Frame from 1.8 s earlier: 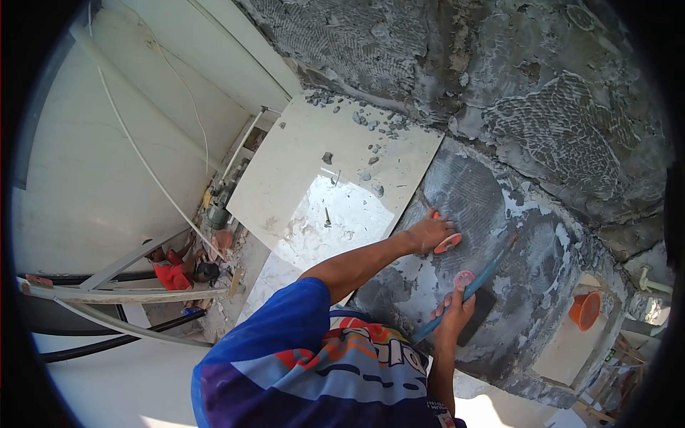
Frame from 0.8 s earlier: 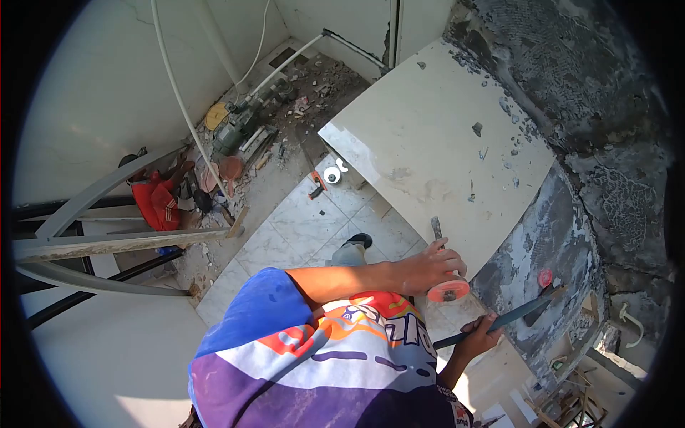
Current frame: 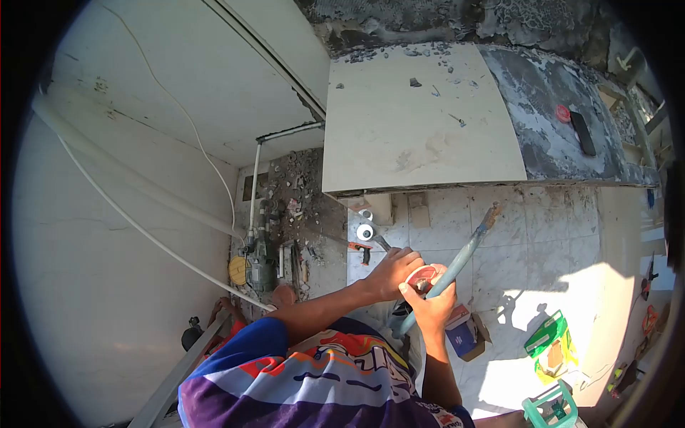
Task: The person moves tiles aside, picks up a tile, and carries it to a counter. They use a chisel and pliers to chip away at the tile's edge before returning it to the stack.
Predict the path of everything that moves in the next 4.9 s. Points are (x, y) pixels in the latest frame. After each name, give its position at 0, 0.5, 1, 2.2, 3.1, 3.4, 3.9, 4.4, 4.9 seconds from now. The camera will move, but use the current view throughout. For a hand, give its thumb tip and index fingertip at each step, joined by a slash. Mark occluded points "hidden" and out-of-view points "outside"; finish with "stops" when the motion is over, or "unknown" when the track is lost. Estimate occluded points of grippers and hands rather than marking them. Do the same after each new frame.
chisel with orange hand guard: (409, 267) (368, 239) (370, 232) (362, 233) (359, 235) (360, 234) (359, 234) (358, 237) (360, 248)
hammer with blue handle: (452, 272) (399, 262) (378, 266) (377, 265) (377, 253) (375, 254) (374, 252) (376, 249) (395, 275)
left hand: (416, 286)/(419, 271) (374, 247)/(378, 243) (379, 243)/(375, 243) (371, 238)/(368, 241) (367, 239)/(364, 244) (368, 241)/(365, 241) (368, 243)/(365, 241) (369, 243)/(364, 243) (372, 257)/(369, 254)
right hand: (404, 285)/(434, 270) (361, 262)/(388, 259) (362, 259)/(385, 260) (366, 268)/(370, 256) (368, 260)/(373, 250) (364, 261)/(371, 251) (365, 259)/(370, 250) (368, 260)/(371, 251) (386, 277)/(387, 265)

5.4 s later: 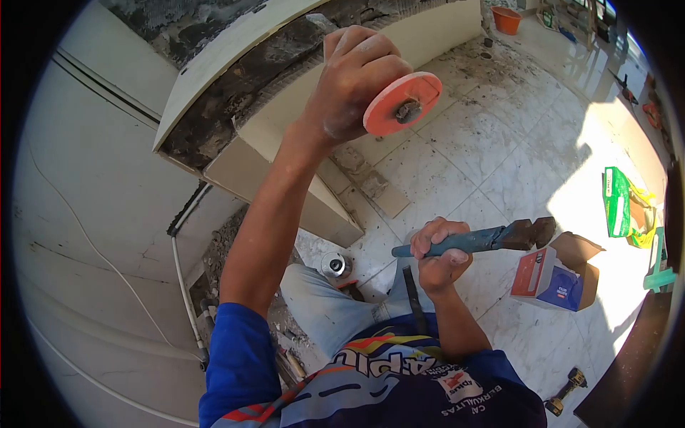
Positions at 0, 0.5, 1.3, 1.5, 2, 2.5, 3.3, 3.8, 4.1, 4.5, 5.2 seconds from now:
chisel with orange hand guard: (375, 82) (376, 59) (377, 52) (376, 51) (374, 50) (372, 48) (372, 41) (369, 40) (373, 39) (371, 37) (367, 60)
hammer with blue handle: (476, 241) (474, 207) (430, 143) (414, 128) (414, 130) (470, 189) (482, 182) (483, 178) (426, 121) (428, 130) (472, 174)
left hand: (408, 97)/(407, 77) (409, 64)/(410, 42) (416, 62)/(411, 43) (416, 63)/(411, 41) (417, 60)/(411, 43) (413, 57)/(407, 40) (412, 48)/(408, 35) (415, 50)/(410, 34) (416, 49)/(411, 33) (415, 49)/(410, 32) (406, 71)/(399, 56)
right hand: (460, 259)/(436, 234) (429, 215)/(420, 185) (414, 162)/(406, 165) (407, 155)/(400, 161) (399, 152)/(398, 159) (435, 172)/(415, 164) (456, 218)/(444, 176) (481, 191)/(434, 165) (432, 136)/(413, 155) (432, 149)/(415, 153) (494, 172)/(448, 181)

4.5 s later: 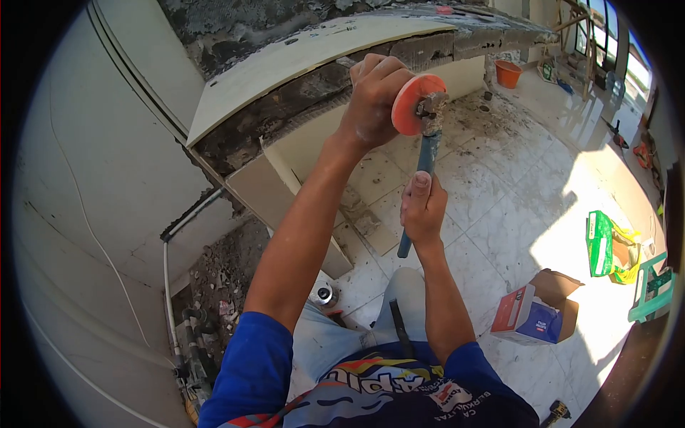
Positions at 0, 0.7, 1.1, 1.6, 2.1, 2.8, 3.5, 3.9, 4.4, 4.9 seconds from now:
chisel with orange hand guard: (392, 92) (386, 109) (378, 113) (335, 132) (246, 175) (252, 177) (253, 168) (251, 167) (251, 166) (253, 162)
hammer with blue handle: (425, 169) (456, 205) (453, 222) (445, 233) (389, 251) (323, 256) (332, 266) (311, 238) (322, 258) (331, 265)
left hand: (423, 105)/(421, 92) (414, 121)/(410, 110) (405, 128)/(395, 122) (377, 152)/(361, 137) (275, 189)/(263, 178) (278, 188)/(264, 185) (282, 177)/(267, 183) (277, 175)/(263, 183) stops
right hand: (427, 183)/(413, 188) (474, 202)/(437, 211) (485, 214)/(445, 218) (480, 227)/(437, 228) (413, 252)/(377, 247) (301, 272)/(312, 255) (310, 269)/(320, 243) (305, 257)/(320, 242) (309, 266)/(320, 247) (312, 263)/(321, 245)

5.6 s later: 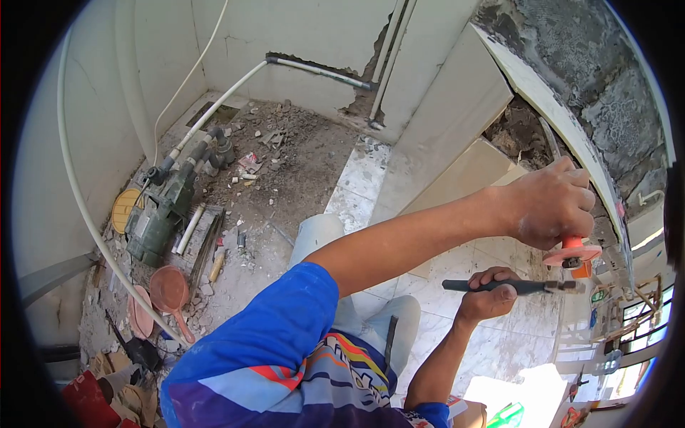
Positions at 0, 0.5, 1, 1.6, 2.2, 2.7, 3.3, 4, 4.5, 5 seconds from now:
chisel with orange hand guard: (566, 207) (567, 208) (568, 205) (569, 203) (570, 202) (571, 200) (566, 199) (561, 207) (545, 216) (535, 217)
hammer with blue handle: (514, 287) (516, 284) (513, 300) (515, 309) (517, 308) (516, 284) (532, 294) (555, 276) (598, 271) (584, 267)
large cream tile: (557, 110) (557, 110) (557, 110) (557, 110) (557, 110) (557, 110) (557, 110) (557, 110) (557, 110) (572, 131)
left hand: (568, 241)/(561, 233) (569, 243)/(562, 234) (569, 239)/(563, 232) (571, 237)/(565, 229) (572, 237)/(566, 228) (572, 235)/(566, 226) (568, 236)/(561, 226) (563, 227)/(575, 216) (550, 141)/(538, 132) (530, 105)/(510, 125)
right hand: (515, 295)/(498, 276) (514, 292)/(498, 275) (521, 293)/(502, 275) (525, 311)/(507, 283) (525, 304)/(506, 281) (528, 293)/(508, 275) (553, 299)/(535, 271) (556, 253)/(568, 238) (567, 252)/(582, 244) (575, 259)/(575, 251)

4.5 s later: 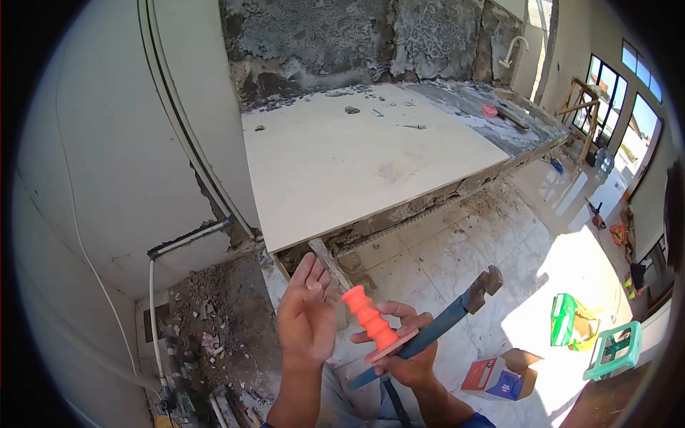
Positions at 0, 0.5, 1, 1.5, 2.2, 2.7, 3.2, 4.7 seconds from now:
chisel with orange hand guard: (366, 312) (364, 312) (378, 297) (451, 297) (483, 74) (438, 87) (437, 93) (437, 93)
hammer with blue handle: (433, 330) (420, 324) (436, 330) (496, 297) (494, 69) (431, 83) (460, 107) hidden
large cream tile: (359, 158) (376, 142) (377, 136) (370, 127) (365, 127) (373, 118) (375, 121) (373, 44)
left hand: (312, 287)/(314, 256) (294, 235)/(302, 249) (289, 243)/(291, 249) (293, 249)/(299, 254) (293, 234)/(301, 250) (292, 217)/(296, 231) (302, 222)/(306, 240) outside/(196, 21)
right hand: (376, 357)/(399, 326) (392, 351)/(401, 328) (423, 338)/(408, 295) (494, 310)/(484, 295) (489, 74)/(487, 67) (437, 87)/(439, 82) (452, 102)/(457, 98) (473, 43)/(481, 58)

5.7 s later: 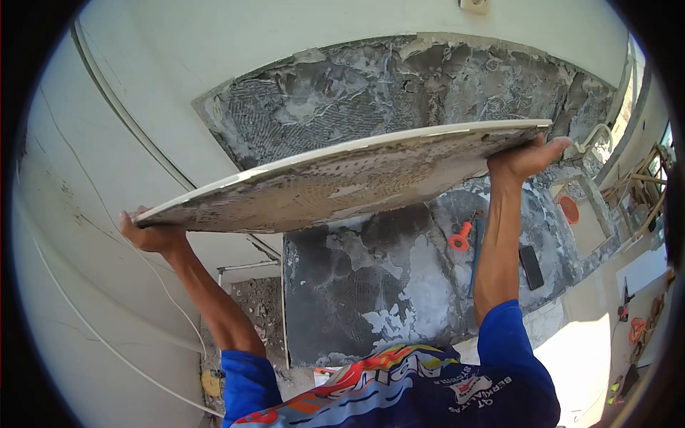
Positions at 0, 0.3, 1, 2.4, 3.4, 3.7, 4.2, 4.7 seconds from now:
large cream tile: (348, 184) (369, 214) hidden hidden (639, 125) (615, 105) (571, 80) (539, 52)
left hand: (122, 213)/(141, 216) (37, 166)/(58, 157) unknown

